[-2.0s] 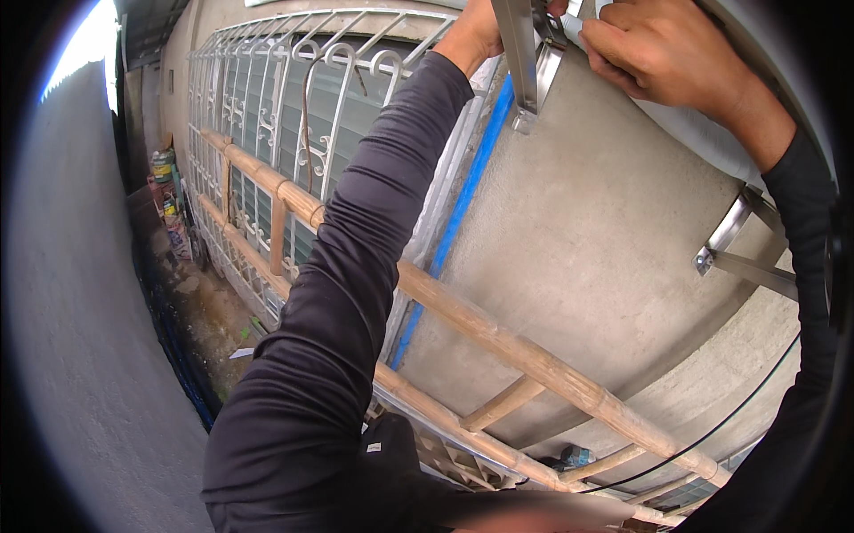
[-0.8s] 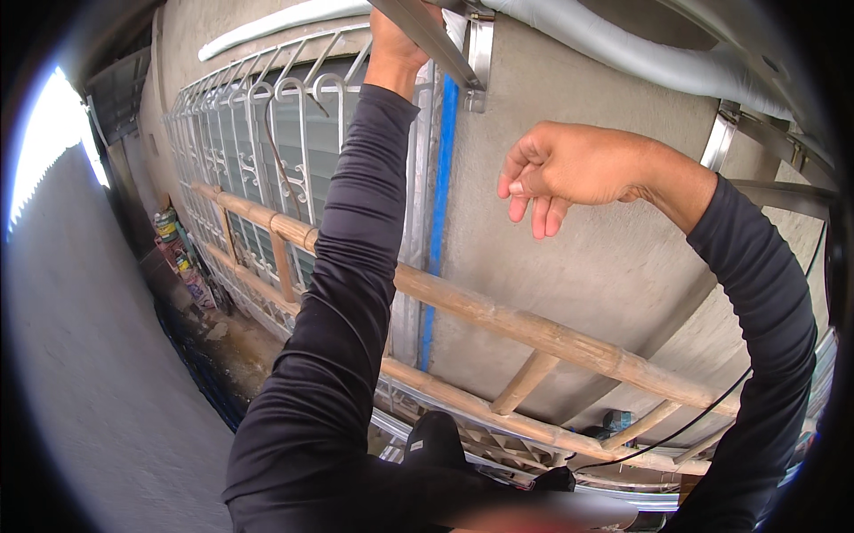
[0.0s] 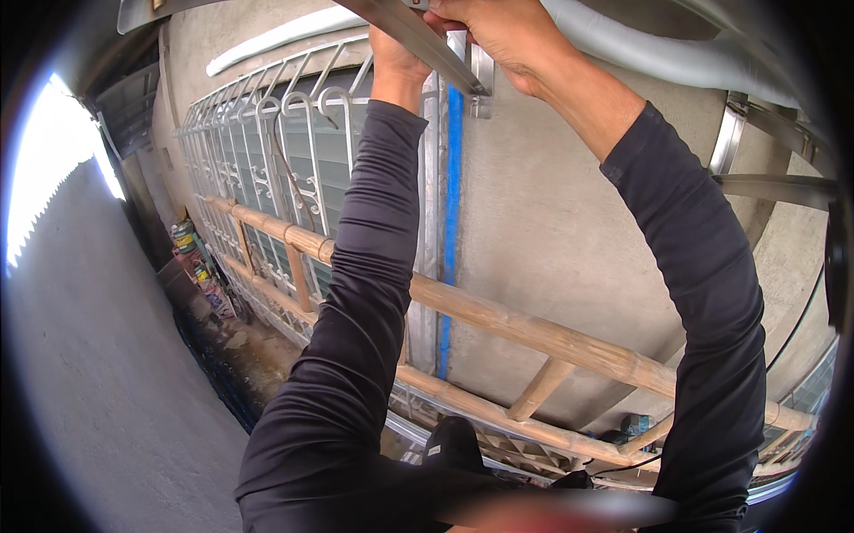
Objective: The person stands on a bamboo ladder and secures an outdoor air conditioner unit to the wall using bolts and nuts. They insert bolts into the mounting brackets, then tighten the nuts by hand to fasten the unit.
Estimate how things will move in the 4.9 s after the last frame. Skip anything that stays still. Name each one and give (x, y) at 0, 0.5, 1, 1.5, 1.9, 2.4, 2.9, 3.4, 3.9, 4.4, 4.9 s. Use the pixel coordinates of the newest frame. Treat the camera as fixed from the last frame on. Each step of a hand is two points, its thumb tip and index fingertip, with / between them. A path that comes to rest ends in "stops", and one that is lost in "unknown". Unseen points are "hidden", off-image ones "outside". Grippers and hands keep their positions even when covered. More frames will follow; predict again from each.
left hand: (410, 4)/outside outside outside outside outside outside outside outside outside outside outside
right hand: (440, 8)/(433, 14) (419, 7)/(411, 13) (413, 1)/(410, 10) (403, 2)/(399, 11) outside/(411, 5) outside/(419, 3) (415, 1)/(408, 6) (420, 3)/(408, 8) outside/(406, 9) (416, 2)/(404, 9) (423, 2)/(406, 9)

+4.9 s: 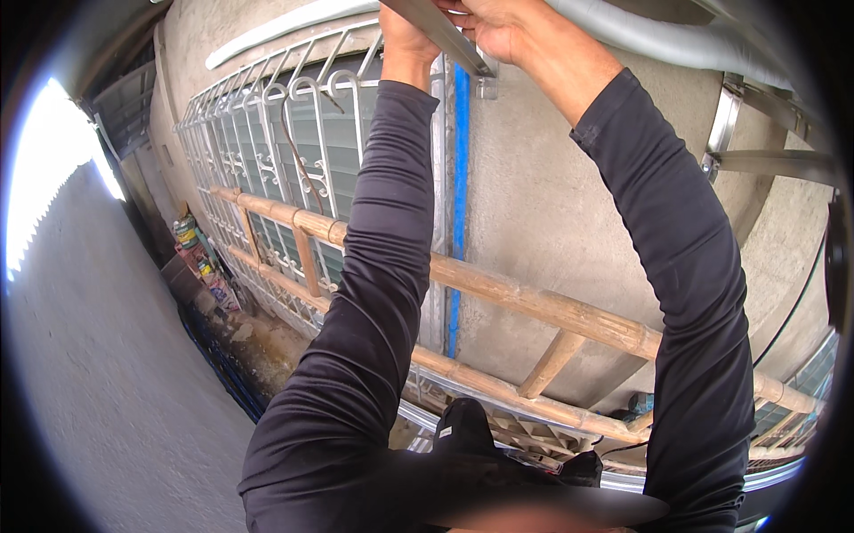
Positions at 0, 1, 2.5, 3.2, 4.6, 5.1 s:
right hand: outside outside outside outside outside/(484, 1) (481, 1)/outside

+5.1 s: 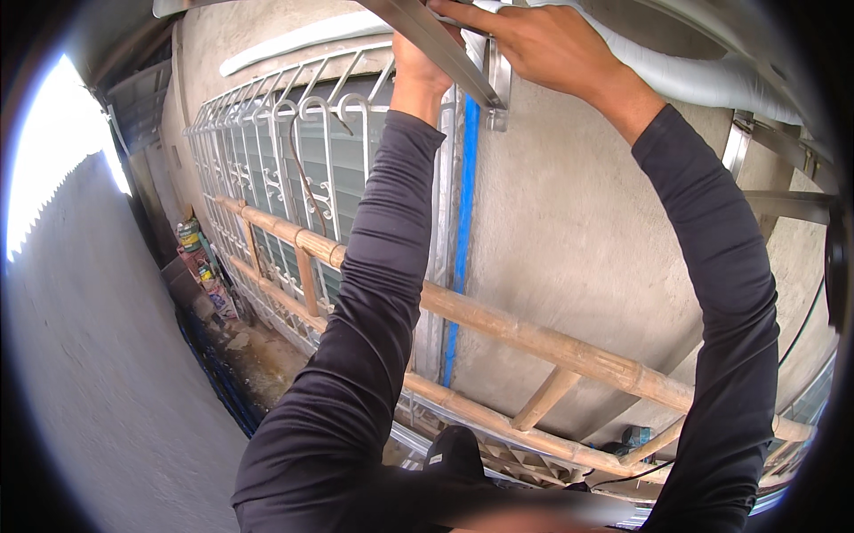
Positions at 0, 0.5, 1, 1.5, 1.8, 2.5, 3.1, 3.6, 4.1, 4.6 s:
small metal nut: hidden (445, 12) (446, 10) (444, 10) outside (445, 11) (445, 10) (445, 9) hidden hidden
left hand: outside (424, 3)/outside (416, 1)/outside (420, 1)/outside (420, 1)/outside outside outside outside (411, 0)/outside (397, 8)/outside
right hand: (497, 32)/(460, 1) (497, 29)/(469, 15) (498, 29)/(466, 8) (491, 27)/(470, 10) (495, 28)/(468, 10) (493, 31)/(460, 10) (492, 24)/(454, 0) (490, 25)/(468, 6) outside/(437, 8) (428, 4)/(440, 6)

